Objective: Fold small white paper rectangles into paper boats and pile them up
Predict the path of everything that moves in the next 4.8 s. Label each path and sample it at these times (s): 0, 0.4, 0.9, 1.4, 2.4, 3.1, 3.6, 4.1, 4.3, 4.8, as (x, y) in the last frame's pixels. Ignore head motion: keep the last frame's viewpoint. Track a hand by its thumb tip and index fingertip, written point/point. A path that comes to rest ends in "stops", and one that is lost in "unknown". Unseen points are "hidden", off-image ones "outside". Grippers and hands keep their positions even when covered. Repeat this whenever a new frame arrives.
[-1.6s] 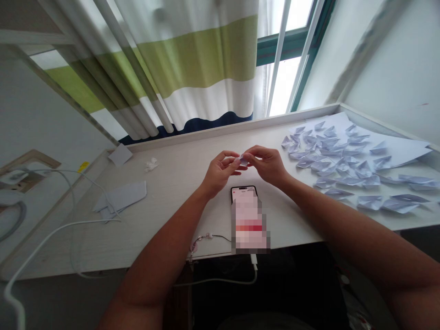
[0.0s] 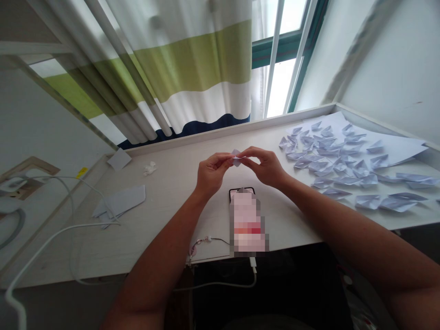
small white folded paper boat: (236, 159) (236, 161) (235, 162) (234, 162) (237, 165) (237, 167) (237, 166) (240, 164) (240, 167) (235, 166)
left hand: (238, 160)/(236, 157) (238, 162)/(236, 160) (237, 159)/(231, 157) (235, 158)/(233, 161) (237, 164)/(235, 161) (239, 164)/(234, 168) (242, 162)/(237, 165) (243, 168)/(243, 165) (243, 168)/(246, 167) (238, 165)/(240, 162)

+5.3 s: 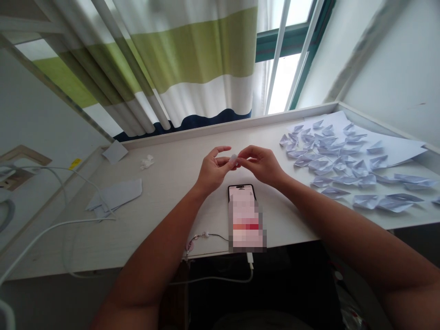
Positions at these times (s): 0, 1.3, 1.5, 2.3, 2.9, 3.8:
small white folded paper boat: (234, 160) (238, 156) (236, 156) (235, 156) (238, 159) (279, 146)
left hand: (242, 160)/(234, 151) (238, 155)/(232, 157) (242, 162)/(237, 158) (240, 158)/(232, 152) (242, 160)/(236, 161) (289, 146)/(276, 145)
right hand: (235, 159)/(238, 161) (242, 148)/(243, 152) (240, 150)/(238, 149) (236, 161)/(242, 155) (233, 159)/(239, 162) (276, 148)/(274, 141)

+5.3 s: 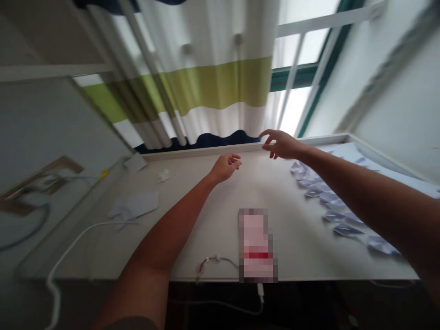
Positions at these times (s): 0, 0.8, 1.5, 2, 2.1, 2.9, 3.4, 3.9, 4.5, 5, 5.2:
small white paper rectangle: (141, 203) (138, 211) (186, 165) (243, 181) (243, 181) (250, 191) (246, 190) (248, 192) (246, 189) (244, 186) (243, 186)
left hand: (240, 164)/(241, 161) (131, 220)/(137, 209) (172, 174)/(173, 175) (243, 180)/(234, 178) (242, 181)/(234, 180) (246, 191)/(242, 179) (247, 187)/(242, 189) (249, 189)/(242, 195) (245, 185)/(239, 194) (247, 186)/(241, 191) (246, 185)/(239, 190)
right hand: (262, 149)/(261, 148) (146, 221)/(146, 211) (193, 160)/(195, 168) (247, 182)/(253, 184) (247, 185)/(249, 182) (247, 189)/(249, 184) (249, 183)/(249, 182) (252, 182)/(252, 185) (249, 184)/(251, 192) (246, 186)/(252, 193) (246, 188)/(252, 193)

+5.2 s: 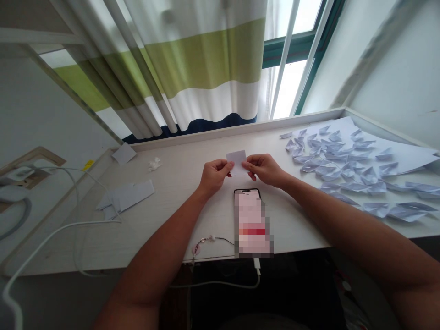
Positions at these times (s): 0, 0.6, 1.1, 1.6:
right hand: (239, 165)/(246, 172) (245, 163)/(241, 163) (241, 165)/(239, 167) (238, 167)/(243, 172)

